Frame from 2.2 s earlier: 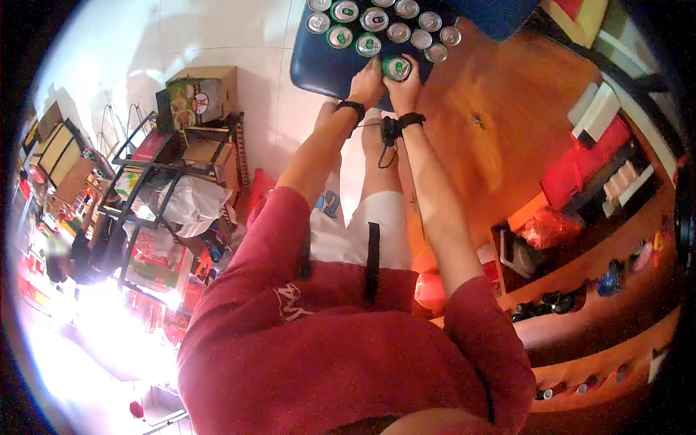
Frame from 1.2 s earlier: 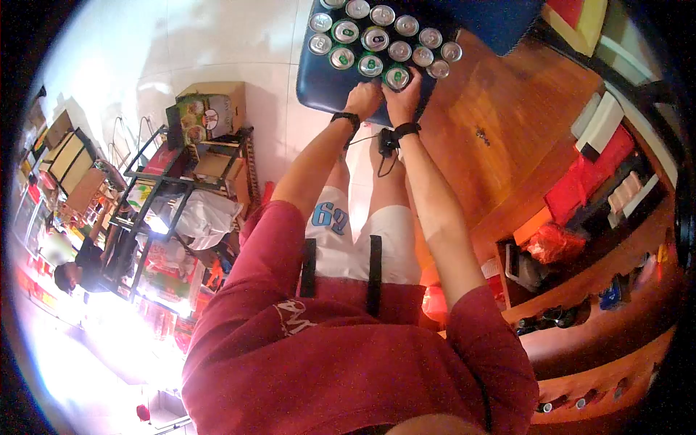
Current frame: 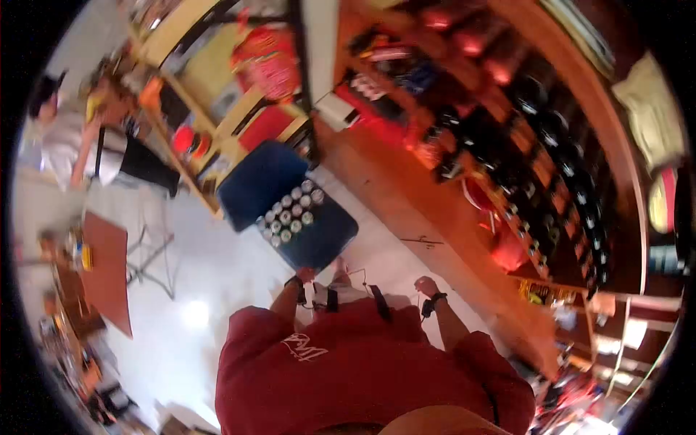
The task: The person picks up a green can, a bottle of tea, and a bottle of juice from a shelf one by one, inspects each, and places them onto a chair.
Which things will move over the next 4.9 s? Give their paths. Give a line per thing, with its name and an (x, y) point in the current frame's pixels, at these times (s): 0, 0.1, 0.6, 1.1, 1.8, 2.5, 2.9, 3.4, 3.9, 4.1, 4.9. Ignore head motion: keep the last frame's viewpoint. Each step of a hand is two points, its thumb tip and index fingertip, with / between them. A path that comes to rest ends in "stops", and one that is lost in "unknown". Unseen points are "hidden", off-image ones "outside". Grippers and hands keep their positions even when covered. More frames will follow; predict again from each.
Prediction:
left hand: (321, 279)/(320, 276) (324, 278)/(323, 274) (395, 326)/(389, 320) (431, 341)/(426, 334) (475, 344)/(471, 341) (507, 354)/(504, 352) (525, 372)/(523, 369) (537, 376)/(535, 373) (572, 382)/(572, 379) (589, 378)/(589, 377) (606, 361)/(610, 354)
right hand: (417, 281)/(415, 282) (414, 294)/(415, 294) (411, 370)/(410, 369) (381, 380)/(378, 379) (446, 378)/(441, 377) (485, 389)/(482, 388) (490, 391)/(486, 389) (513, 395)/(510, 395) (578, 385)/(579, 383) (594, 379)/(595, 376) (608, 366)/(610, 361)

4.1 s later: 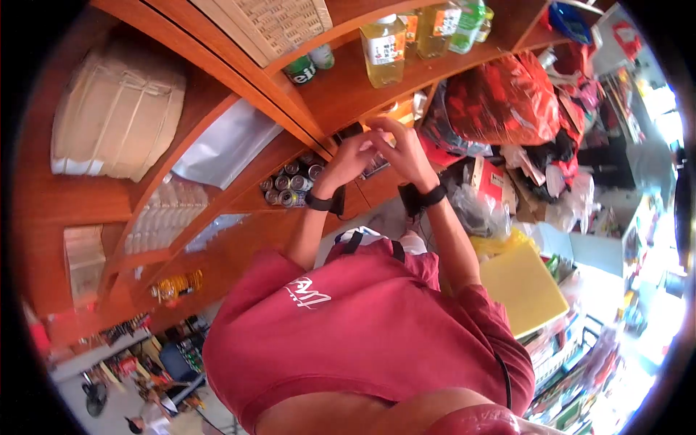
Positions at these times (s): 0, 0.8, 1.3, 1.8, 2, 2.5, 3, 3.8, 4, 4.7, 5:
slim pale green can: (322, 57) (323, 55) (321, 58) (322, 55) (332, 61) (375, 114) (255, 291) (226, 413) (209, 408) (168, 393) (159, 394)
left hand: (380, 148)/(385, 141) (336, 67)/(310, 56) (330, 63)/(306, 47) (335, 79)/(304, 59) (349, 87)/(316, 62) (398, 141)/(370, 108) (286, 307)/(227, 309) (239, 413)/(221, 419) (218, 405)/(205, 410) (172, 389)/(166, 394) (163, 393)/(158, 396)
right hand: (376, 139)/(375, 123) (339, 62)/(339, 45) (314, 47)/(313, 36) (316, 60)/(323, 44) (329, 72)/(331, 58) (373, 137)/(367, 103) (269, 321)/(240, 289) (236, 422)/(222, 416) (215, 416)/(204, 411) (170, 398)/(165, 395) (164, 400)/(159, 396)

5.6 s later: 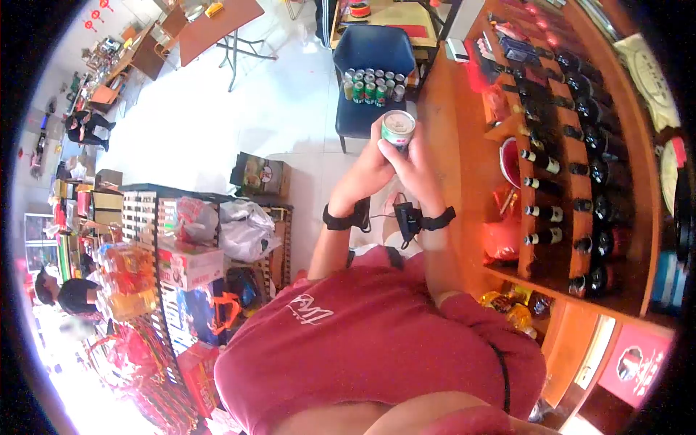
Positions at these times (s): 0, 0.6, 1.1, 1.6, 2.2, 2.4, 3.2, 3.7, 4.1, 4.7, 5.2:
slim pale green can: (397, 129) (386, 21) (407, 45) (403, 84) (395, 100) (393, 100) (384, 100) (384, 100) (384, 100) hidden hidden
left hand: (401, 155)/(397, 116) (396, 34)/(395, 20) (410, 49)/(407, 40) (400, 86)/(398, 79) (391, 105)/(390, 109) (391, 108)/(390, 111) (395, 107)/(393, 109) (363, 95)/(364, 101) (361, 107)/(361, 113) (389, 230)/(389, 229) (425, 236)/(427, 233)
right hand: (384, 141)/(397, 120) (382, 21)/(387, 13) (401, 42)/(406, 39) (398, 84)/(401, 80) (390, 96)/(394, 91) (388, 91)/(393, 88) (397, 91)/(402, 91) (420, 108)/(424, 112) (404, 183)/(405, 189) (297, 236)/(296, 236) (310, 271)/(307, 270)

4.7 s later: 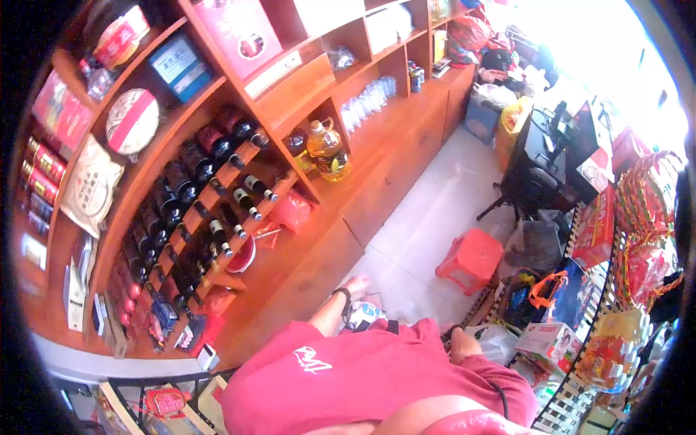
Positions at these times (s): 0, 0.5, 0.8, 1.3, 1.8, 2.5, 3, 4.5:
left hand: (369, 283)/(368, 284) (347, 259)/(343, 260) (355, 255)/(351, 260) (403, 191)/(399, 193) (452, 133)/(451, 137) (460, 88)/(459, 92) (450, 42)/(449, 42) (418, 10)/(408, 10)
right hand: (446, 326)/(446, 326) (454, 290)/(455, 293) (431, 225)/(433, 228) (472, 216)/(473, 218) (476, 180)/(478, 184) (492, 107)/(492, 110) (456, 35)/(454, 35) (412, 9)/(406, 8)

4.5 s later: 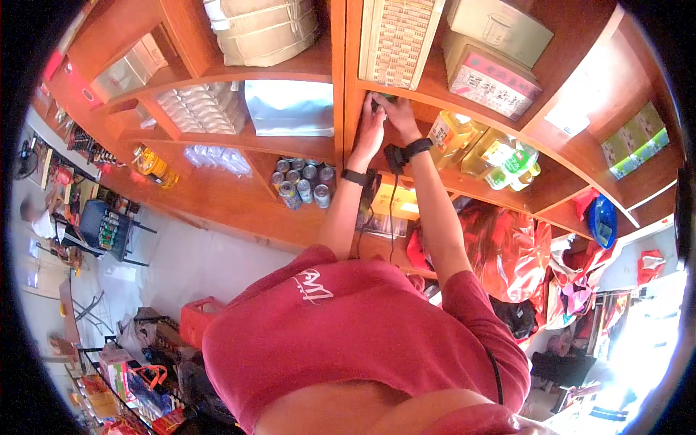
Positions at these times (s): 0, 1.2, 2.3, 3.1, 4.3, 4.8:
green beer can: (384, 100) (384, 173) (97, 295) (74, 217) (53, 245) (58, 241)
left hand: (382, 107)/(370, 90) (376, 210)/(353, 158) (102, 307)/(85, 304) (77, 219)/(66, 221) (56, 244)/(51, 246) (60, 238)/(57, 241)
right hand: (376, 95)/(383, 83) (374, 180)/(399, 151) (99, 311)/(91, 289) (70, 226)/(69, 215) (51, 248)/(49, 242) (55, 243)/(54, 238)

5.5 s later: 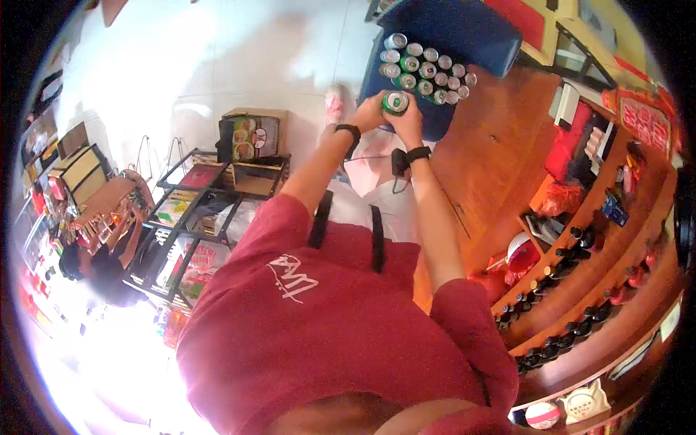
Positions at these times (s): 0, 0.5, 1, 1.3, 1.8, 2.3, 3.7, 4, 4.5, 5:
green beer can: (395, 103) (391, 98) (388, 93) stops
left hand: (395, 116)/(391, 96) (385, 103)/(388, 87) (380, 93)/(382, 78) (383, 93)/(384, 76) (384, 91)/(382, 76) (384, 99)/(378, 77) (386, 98)/(380, 76) (385, 99)/(379, 76) (360, 107)/(355, 100) (292, 111)/(293, 119)
right hand: (384, 111)/(401, 94) (381, 102)/(398, 91) (380, 98)/(393, 89) (383, 96)/(392, 89) (383, 94)/(392, 88) (384, 106)/(393, 98) (382, 94)/(388, 89) (382, 95)/(389, 88) (428, 129)/(429, 127) (428, 214)/(428, 211)

